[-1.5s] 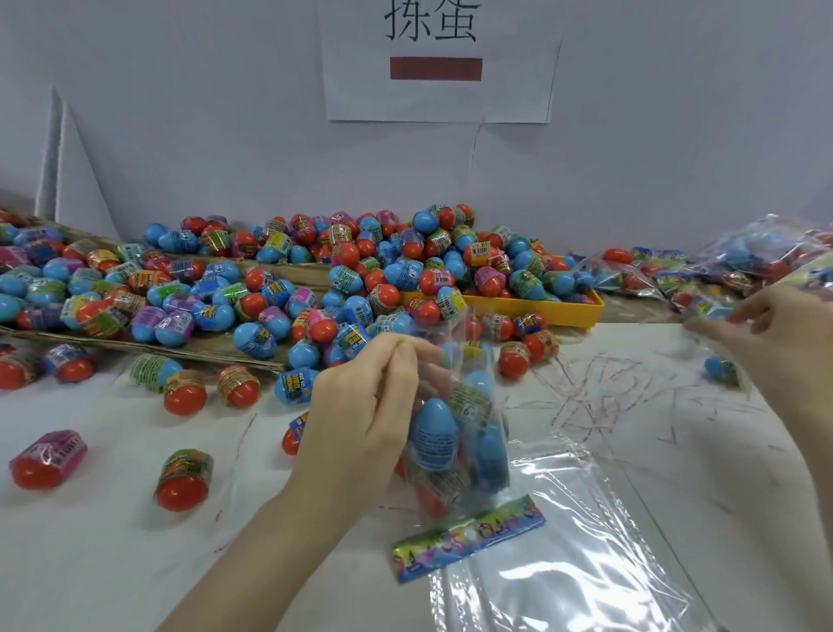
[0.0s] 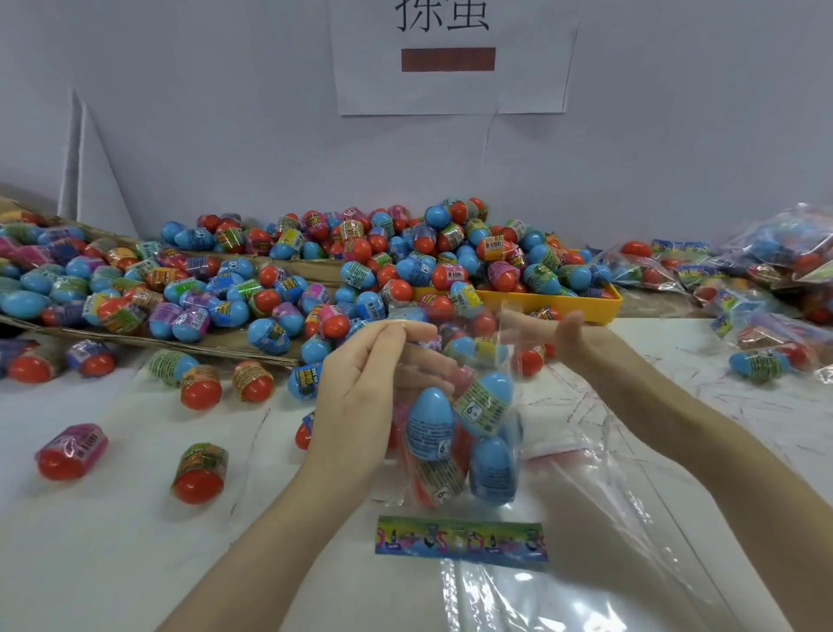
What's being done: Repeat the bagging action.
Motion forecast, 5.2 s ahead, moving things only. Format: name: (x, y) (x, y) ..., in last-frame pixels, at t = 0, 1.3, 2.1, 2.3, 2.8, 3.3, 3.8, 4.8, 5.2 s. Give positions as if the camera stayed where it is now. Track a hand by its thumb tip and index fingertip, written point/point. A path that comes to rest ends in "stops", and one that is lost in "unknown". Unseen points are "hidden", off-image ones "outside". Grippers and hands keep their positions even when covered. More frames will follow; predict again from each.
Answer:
clear bag of three blue eggs and one red egg: (461, 440) (468, 447) (465, 483) (468, 486) (465, 481) (467, 484) (474, 472) hidden hidden
left hand: (398, 324)/(443, 339) (418, 383)/(431, 372) (399, 435)/(406, 417) (393, 419)/(413, 411) (409, 440)/(416, 406) (410, 440)/(422, 404) (435, 418)/(458, 411) (556, 453)/(579, 448) (528, 416)/(542, 402)
right hand: (556, 322)/(475, 351) (525, 385)/(501, 368) (520, 411)/(525, 419) (521, 404)/(527, 417) (546, 407)/(546, 422) (497, 473)/(462, 437) (503, 456)/(480, 427) (595, 275)/(521, 243) (515, 413)/(491, 387)

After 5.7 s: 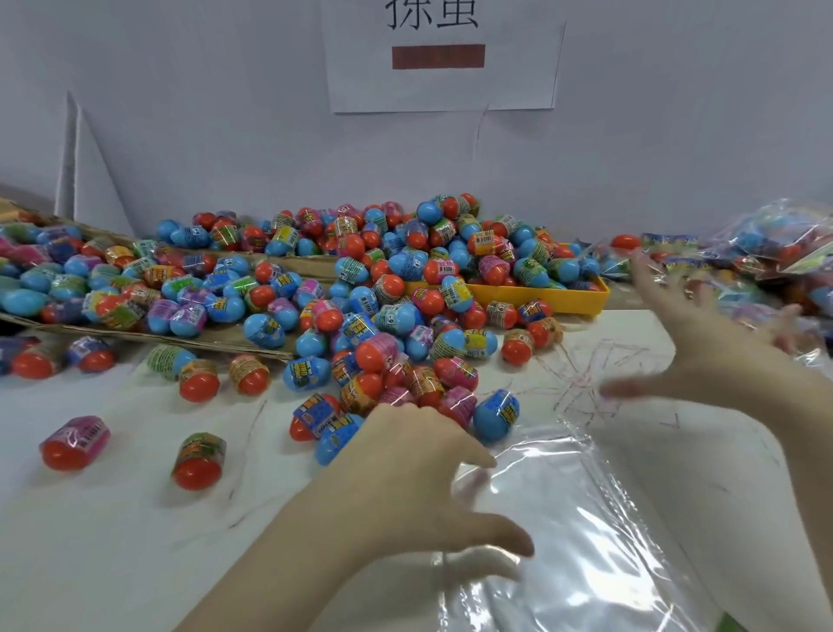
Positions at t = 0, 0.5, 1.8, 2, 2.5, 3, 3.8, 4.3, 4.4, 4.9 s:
clear bag with colorful header: hidden hidden (515, 423) (478, 414) (501, 280) (464, 386) (403, 367) (478, 478) (475, 479) (497, 472)
blue toy egg with blue wrapper: (496, 414) (496, 414) (496, 414) (496, 414) (496, 414) (496, 414) (502, 378) (535, 321) (536, 331) (506, 364)
left hand: (552, 525)/(503, 447) (536, 479)/(524, 461) (487, 362)/(505, 360) (475, 358)/(487, 376) (457, 291)/(433, 296) (461, 347)/(491, 335) (404, 324)/(394, 306) (525, 423)/(514, 384) (532, 430)/(522, 393) (531, 410)/(534, 388)
right hand: (596, 387)/(629, 247) (580, 325)/(645, 222) (512, 370)/(498, 357) (520, 351)/(497, 359) (511, 292)/(508, 277) (494, 336)/(467, 310) (482, 404)/(467, 368) (502, 365)/(510, 287) (508, 381)/(507, 316) (494, 410)/(490, 345)

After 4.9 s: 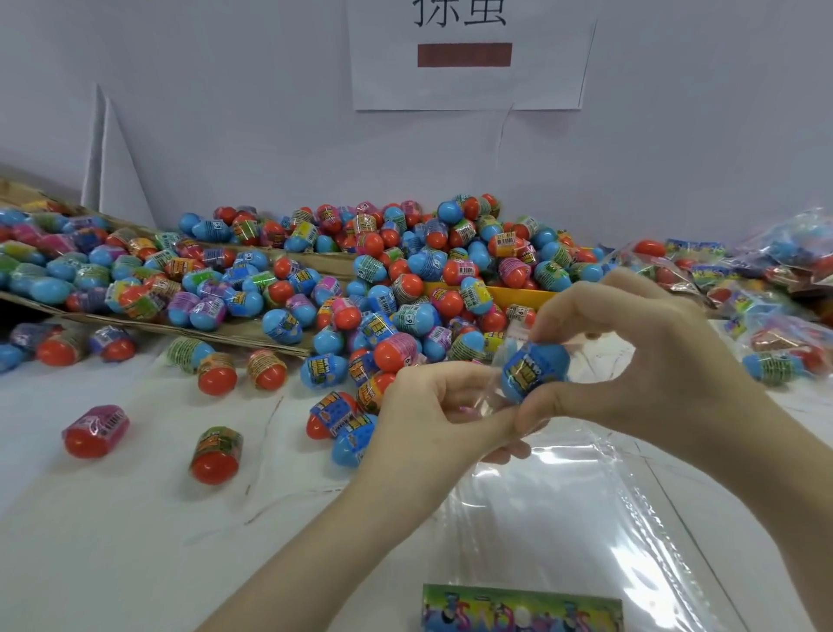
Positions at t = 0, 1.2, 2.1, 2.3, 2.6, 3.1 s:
clear bag with colorful header: (523, 482) (510, 469) (398, 338) (384, 333) (390, 330) (495, 450)
blue toy egg with blue wrapper: (535, 370) (482, 389) (361, 342) (345, 332) (353, 335) (476, 421)
red toy egg with pink wrapper: (469, 418) (469, 418) (469, 418) (469, 418) (480, 417) (594, 276)
left hand: (562, 419)/(564, 396) (547, 394)/(537, 392) (386, 295)/(395, 281) (357, 274)/(369, 276) (370, 277)/(377, 286) (535, 408)/(534, 370)
right hand: (525, 418)/(518, 350) (504, 414)/(453, 375) (481, 377)/(465, 348) (455, 421)/(438, 385) (460, 426)/(454, 384) (579, 319)/(597, 237)

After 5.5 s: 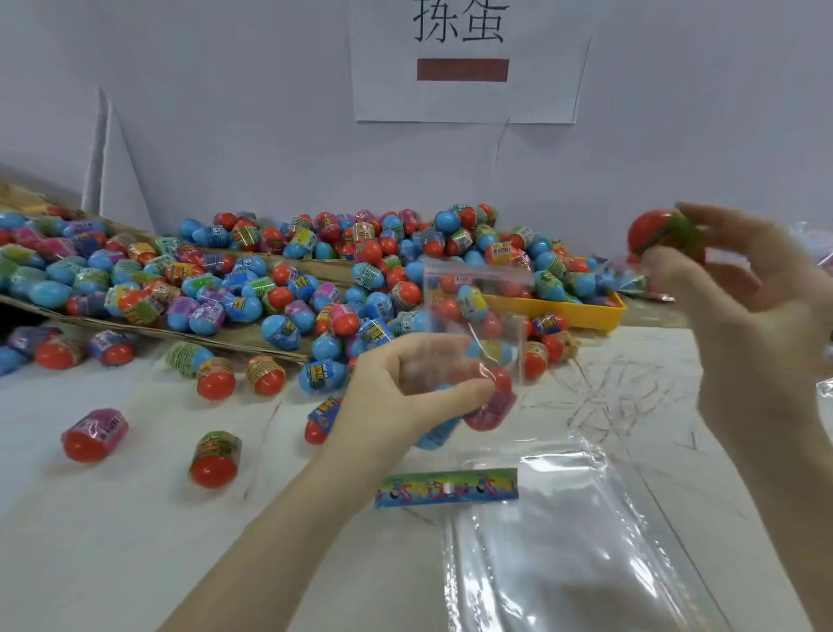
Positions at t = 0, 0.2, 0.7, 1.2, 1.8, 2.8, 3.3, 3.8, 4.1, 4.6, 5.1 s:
clear bag with colorful header: (466, 388) (483, 394) (493, 398) (507, 409) (505, 414) (506, 461) (511, 470) (506, 478) (487, 440) (500, 429) (418, 375)
blue toy egg with blue wrapper: (439, 425) (456, 430) (465, 424) hidden hidden (483, 484) (484, 487) (482, 495) (460, 469) (474, 469) (404, 413)
red toy egg with pink wrapper: (489, 399) (508, 412) (512, 425) (520, 439) (514, 450) (540, 492) (535, 508) (535, 521) (512, 473) (528, 463) (456, 387)
red toy egg with green wrapper: (666, 236) (565, 291) (520, 338) (537, 311) (522, 362) (533, 333) (530, 374) (506, 407) (457, 414) (467, 412) (389, 350)
left hand: (499, 399)/(490, 350) (521, 409)/(502, 351) (538, 428)/(519, 381) (541, 428)/(527, 357) (547, 432)/(529, 372) (529, 408)/(511, 356) (536, 399)/(524, 396) (534, 406)/(494, 342) (488, 377)/(441, 333) (511, 373)/(518, 389) (459, 342)/(433, 334)
right hand: (640, 241)/(682, 197) (548, 311)/(566, 233) (505, 355)/(502, 316) (519, 337)/(516, 299) (520, 380)/(504, 359) (533, 342)/(534, 330) (528, 398)/(505, 355) (523, 396)/(486, 388) (510, 376)/(510, 287) (490, 428)/(474, 337) (481, 420)/(461, 367)

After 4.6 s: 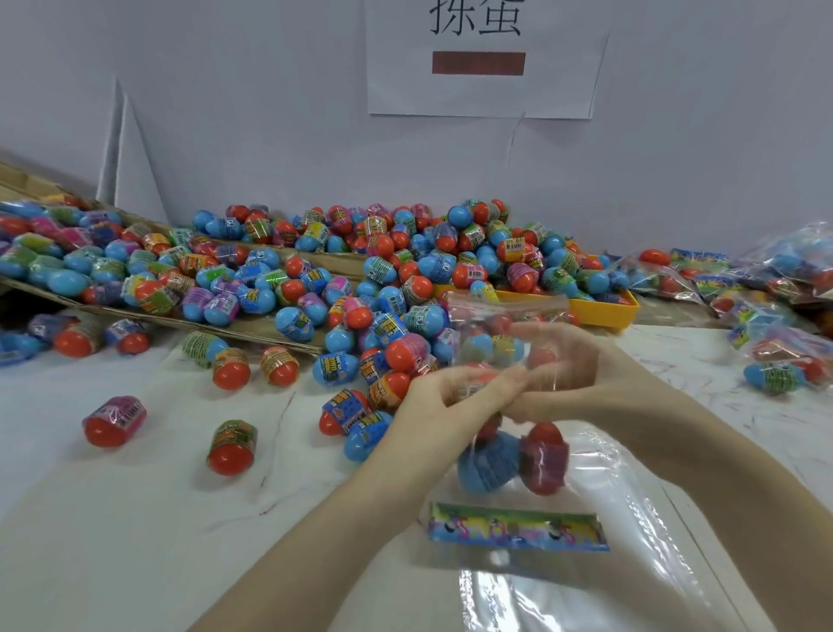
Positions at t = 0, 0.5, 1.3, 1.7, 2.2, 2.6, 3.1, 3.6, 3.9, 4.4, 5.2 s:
clear bag with colorful header: (515, 424) (435, 368) (501, 395) (513, 391) (519, 397) (520, 406) (520, 420) (520, 442) (528, 444) (539, 440) (538, 427)
blue toy egg with blue wrapper: (489, 463) (420, 406) hidden hidden hidden hidden hidden (496, 474) (503, 471) (504, 473) (506, 457)
red toy egg with pink wrapper: (544, 457) (473, 381) (518, 417) (527, 423) (532, 429) (532, 448) (530, 472) (541, 482) (546, 483) (555, 479) (554, 459)
red toy egg with green wrapper: (482, 407) (405, 343) (490, 404) (497, 410) (497, 408) (500, 413) (497, 407) (496, 412) (503, 412) (501, 414) (518, 392)
red toy egg with pink wrapper: hidden hidden (545, 303) (558, 318) (560, 329) (552, 344) (558, 377) (565, 411) (567, 410) (564, 409) (571, 395)
left hand: (529, 367)/(533, 385) (478, 336)/(449, 328) (566, 430)/(524, 354) (567, 440)/(532, 362) (573, 454)/(541, 369) (578, 464)/(551, 384) (566, 454)/(554, 382) (596, 431)/(575, 377) (579, 425)/(566, 391) (552, 413)/(549, 426) (542, 412)/(554, 393)
right hand: (508, 422)/(489, 332) (493, 415)/(474, 362) (521, 346)/(551, 259) (556, 349)/(544, 272) (562, 349)/(545, 292) (557, 365)/(549, 280) (591, 401)/(553, 358) (532, 443)/(546, 448) (544, 450)/(527, 405) (535, 448)/(541, 414) (520, 426)/(521, 395)

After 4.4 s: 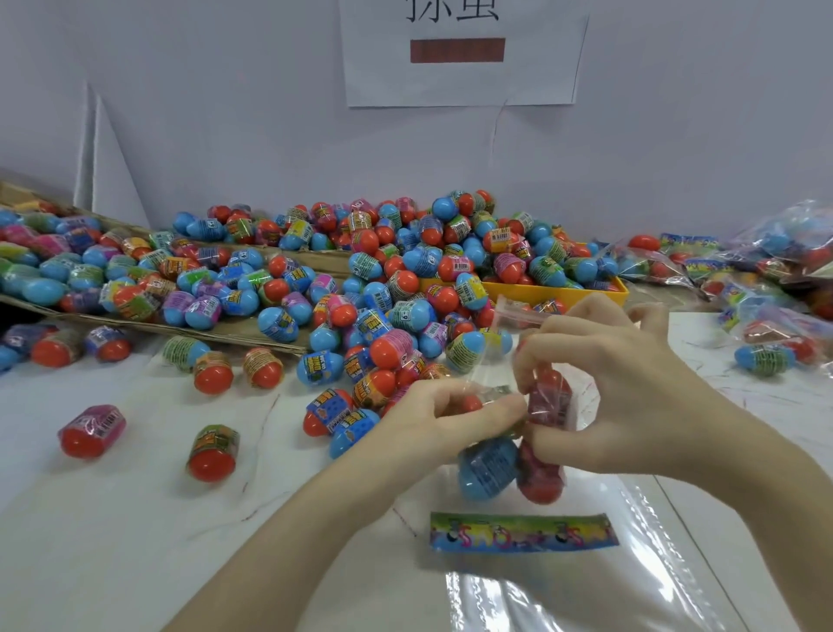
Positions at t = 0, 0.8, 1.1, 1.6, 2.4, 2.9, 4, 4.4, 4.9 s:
clear bag with colorful header: (523, 433) (521, 419) (526, 429) (510, 427) (503, 464) (501, 467) (493, 473) stops
blue toy egg with blue wrapper: (488, 468) (490, 452) (499, 472) (486, 469) (478, 493) (476, 500) (465, 502) (464, 505) (466, 510)
red toy egg with pink wrapper: (540, 472) (538, 452) (548, 467) (536, 469) (529, 493) (528, 496) (517, 498) stops
red toy egg with green wrapper: (484, 408) (501, 384) (498, 403) (483, 413) (483, 439) (486, 444) (476, 444) stops
red toy egg with pink wrapper: (548, 400) (554, 386) (546, 389) (542, 405) (536, 427) (530, 424) (514, 428) stops
left hand: (534, 405)/(535, 418) (524, 404)/(538, 385) (537, 420)/(546, 404) (516, 402)/(525, 401) (482, 340)/(514, 350) (473, 348)/(486, 368) (455, 363)/(468, 376) (457, 360)/(466, 382) (470, 351)/(484, 365)
right hand: (519, 441)/(525, 406) (503, 419)/(505, 387) (510, 413)/(484, 388) (537, 352)/(522, 295) (478, 331)/(475, 323) (488, 330)/(484, 333) (480, 327)/(491, 348) (481, 317)/(497, 342) (493, 308)/(498, 323)

